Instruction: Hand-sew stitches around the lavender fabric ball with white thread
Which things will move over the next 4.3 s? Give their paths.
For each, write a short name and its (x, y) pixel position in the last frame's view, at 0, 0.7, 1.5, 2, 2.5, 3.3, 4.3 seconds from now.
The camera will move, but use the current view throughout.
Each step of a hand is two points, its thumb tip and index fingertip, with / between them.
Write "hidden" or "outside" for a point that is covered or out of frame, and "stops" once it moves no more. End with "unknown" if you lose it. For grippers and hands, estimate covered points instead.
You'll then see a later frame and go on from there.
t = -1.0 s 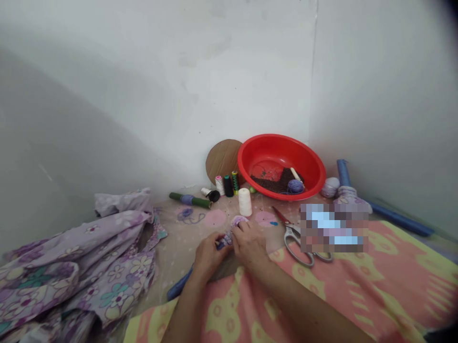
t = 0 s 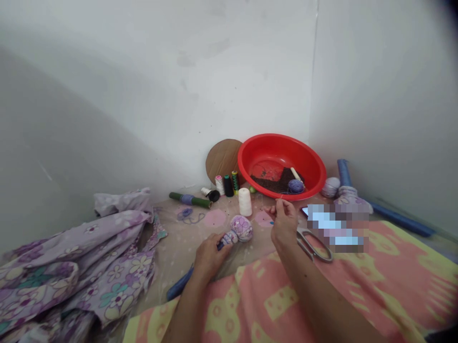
sewing needle with white thread: (278, 200) (276, 199) (235, 230) (233, 235) (233, 235) hidden hidden
left hand: (229, 245)/(228, 235) (228, 244)/(227, 235) (225, 241)/(225, 232) (224, 238)/(224, 232) (224, 237)/(224, 232) (225, 239)/(224, 233) (229, 244)/(226, 235)
right hand: (279, 201)/(278, 203) (279, 203)/(276, 200) (238, 231)/(233, 231) (235, 238)/(231, 237) (237, 238)/(231, 238) (235, 238)/(233, 238) (241, 229)/(237, 225)

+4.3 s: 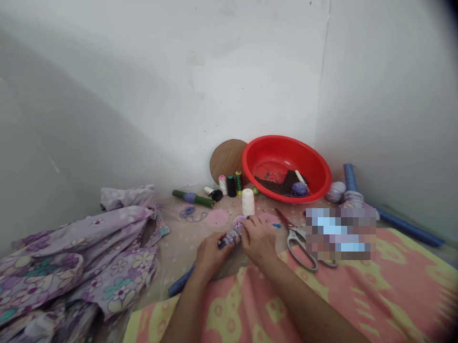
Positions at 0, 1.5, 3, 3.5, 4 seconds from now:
sewing needle with white thread: hidden (273, 201) (235, 235) stops
right hand: (244, 229)/(240, 225) (276, 206)/(271, 204) (239, 237)/(233, 235) (239, 240)/(232, 238) (239, 241)/(232, 240)

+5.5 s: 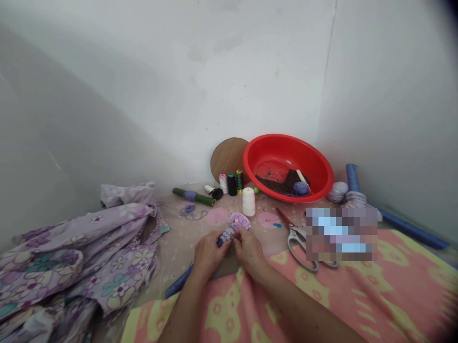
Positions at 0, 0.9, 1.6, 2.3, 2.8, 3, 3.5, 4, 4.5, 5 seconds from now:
sewing needle with white thread: hidden hidden (269, 204) (260, 207) (236, 233) (236, 236) stops
right hand: (238, 240)/(233, 237) (235, 235)/(233, 234) (267, 206)/(266, 208) (264, 212)/(260, 206) (239, 236)/(234, 235) (241, 238)/(234, 235) (242, 239)/(233, 237) (242, 240)/(233, 237) (240, 238)/(235, 233) (239, 237)/(235, 237)

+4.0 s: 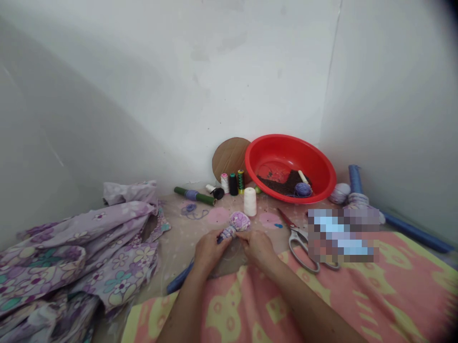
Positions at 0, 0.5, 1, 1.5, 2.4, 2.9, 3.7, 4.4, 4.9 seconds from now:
sewing needle with white thread: (237, 236) (237, 236) (236, 236) (236, 236) hidden hidden (247, 218) (281, 202) (238, 229)
right hand: (243, 240)/(234, 237) (241, 238)/(236, 233) (241, 237)/(236, 237) (242, 238)/(235, 235) (239, 236)/(235, 236) (242, 236)/(237, 228) (250, 216)/(247, 220) (284, 206)/(281, 205) (242, 230)/(237, 228)

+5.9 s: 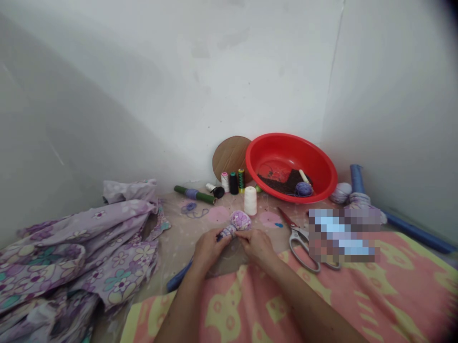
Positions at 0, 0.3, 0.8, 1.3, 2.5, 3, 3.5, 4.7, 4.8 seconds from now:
sewing needle with white thread: (237, 235) (236, 234) hidden hidden hidden (264, 207) (270, 202) (237, 234) (237, 234)
left hand: (229, 237)/(228, 233) (229, 237)/(228, 234) (228, 237)/(229, 235) (229, 237)/(230, 234) (232, 246)/(229, 236) (232, 241)/(229, 233) (232, 240)/(228, 233) (229, 237)/(229, 233) (230, 237)/(229, 233)
right hand: (241, 238)/(233, 233) (241, 238)/(233, 232) (240, 237)/(237, 237) (238, 235)/(236, 235) (236, 226)/(233, 228) (263, 209)/(261, 209) (273, 208)/(269, 203) (240, 236)/(235, 234) (240, 237)/(234, 235)

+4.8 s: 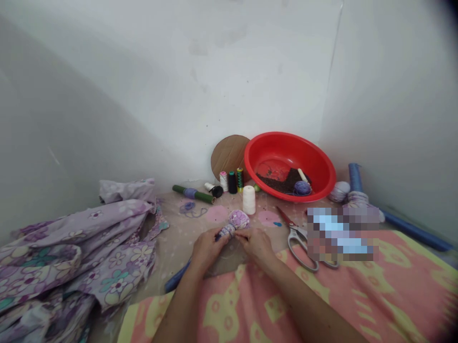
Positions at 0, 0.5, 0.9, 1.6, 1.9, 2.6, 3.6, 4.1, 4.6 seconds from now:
sewing needle with white thread: (235, 233) (235, 234) hidden hidden hidden hidden hidden (253, 206) (264, 204)
right hand: (238, 236)/(232, 234) (239, 238)/(231, 235) (239, 237)/(232, 232) (238, 235)/(235, 237) (237, 234)/(234, 237) (236, 237)/(233, 236) (233, 229)/(230, 229) (254, 208)/(252, 212) (265, 209)/(262, 207)

